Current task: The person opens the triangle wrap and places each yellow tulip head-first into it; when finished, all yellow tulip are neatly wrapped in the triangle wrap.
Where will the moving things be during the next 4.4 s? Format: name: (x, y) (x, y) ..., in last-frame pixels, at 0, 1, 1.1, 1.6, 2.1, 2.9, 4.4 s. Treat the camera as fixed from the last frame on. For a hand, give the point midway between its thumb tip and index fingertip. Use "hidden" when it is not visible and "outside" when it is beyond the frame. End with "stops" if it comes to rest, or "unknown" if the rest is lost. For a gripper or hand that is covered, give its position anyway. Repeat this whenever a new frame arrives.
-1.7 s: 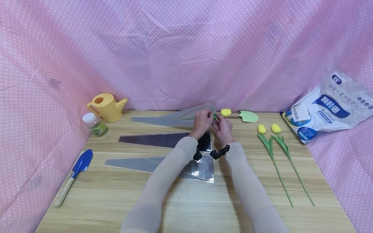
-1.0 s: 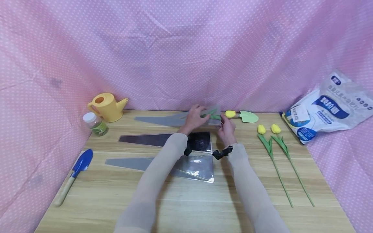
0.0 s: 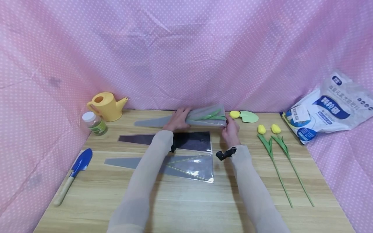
yellow tulip: (210, 116) (210, 117) (210, 117) (206, 117) (202, 118) (194, 118) (185, 120)
grey triangle flower wrap: (189, 119) (189, 119) (189, 119) (188, 119) (187, 119) (187, 119) (177, 120)
right hand: (225, 114) (228, 115) (229, 114) (232, 112) (230, 112) (223, 113) (212, 124)

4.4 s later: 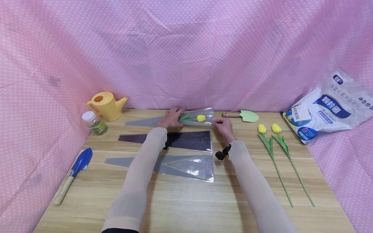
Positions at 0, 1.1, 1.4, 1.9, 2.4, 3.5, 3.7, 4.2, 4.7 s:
black triangle flower wrap: (171, 140) (171, 140) (171, 140) (171, 140) (171, 140) (171, 140) (162, 142) stops
left hand: (183, 117) (177, 116) (177, 112) (178, 121) (183, 140) (186, 154) stops
right hand: (213, 123) (212, 123) (216, 122) (222, 128) (220, 141) (212, 143) (212, 141) (205, 138) (207, 135)

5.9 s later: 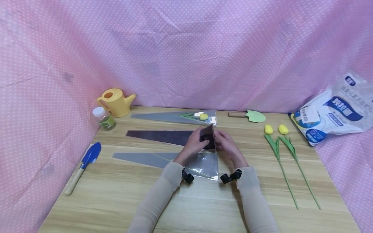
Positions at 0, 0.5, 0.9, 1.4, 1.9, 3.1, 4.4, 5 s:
left hand: (206, 135) (207, 136) (204, 138) (203, 140) (203, 141) (203, 142) (205, 139) (206, 139)

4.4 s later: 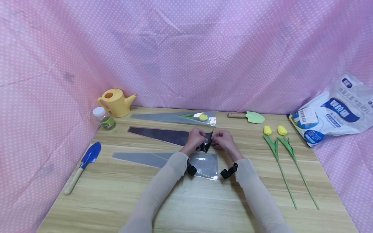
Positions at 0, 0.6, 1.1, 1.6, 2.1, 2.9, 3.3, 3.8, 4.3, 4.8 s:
right hand: (212, 138) (212, 139) (217, 142) (217, 142) (225, 135) (268, 141) (277, 150) (280, 164) (281, 167) (281, 169)

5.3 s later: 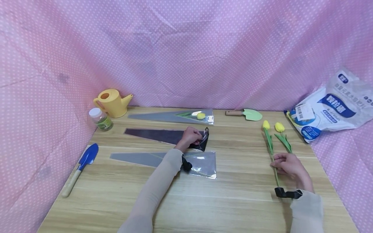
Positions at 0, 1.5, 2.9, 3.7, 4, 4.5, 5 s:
yellow tulip: (272, 157) (258, 150) (251, 141) (248, 135) stops
right hand: (274, 163) (257, 155) (248, 144) (246, 136) (245, 134) (244, 132) (241, 132)

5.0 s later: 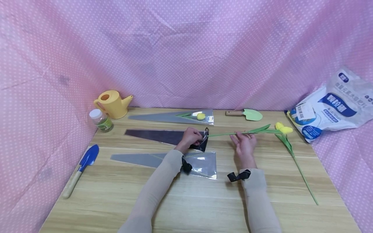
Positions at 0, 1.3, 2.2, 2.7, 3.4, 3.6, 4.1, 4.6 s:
yellow tulip: (249, 133) (249, 132) (241, 132) (242, 130) (230, 133) (231, 133) (225, 134) (220, 134)
right hand: (241, 132) (238, 132) (231, 132) (239, 128) (231, 131) (236, 130) (232, 131) (225, 131)

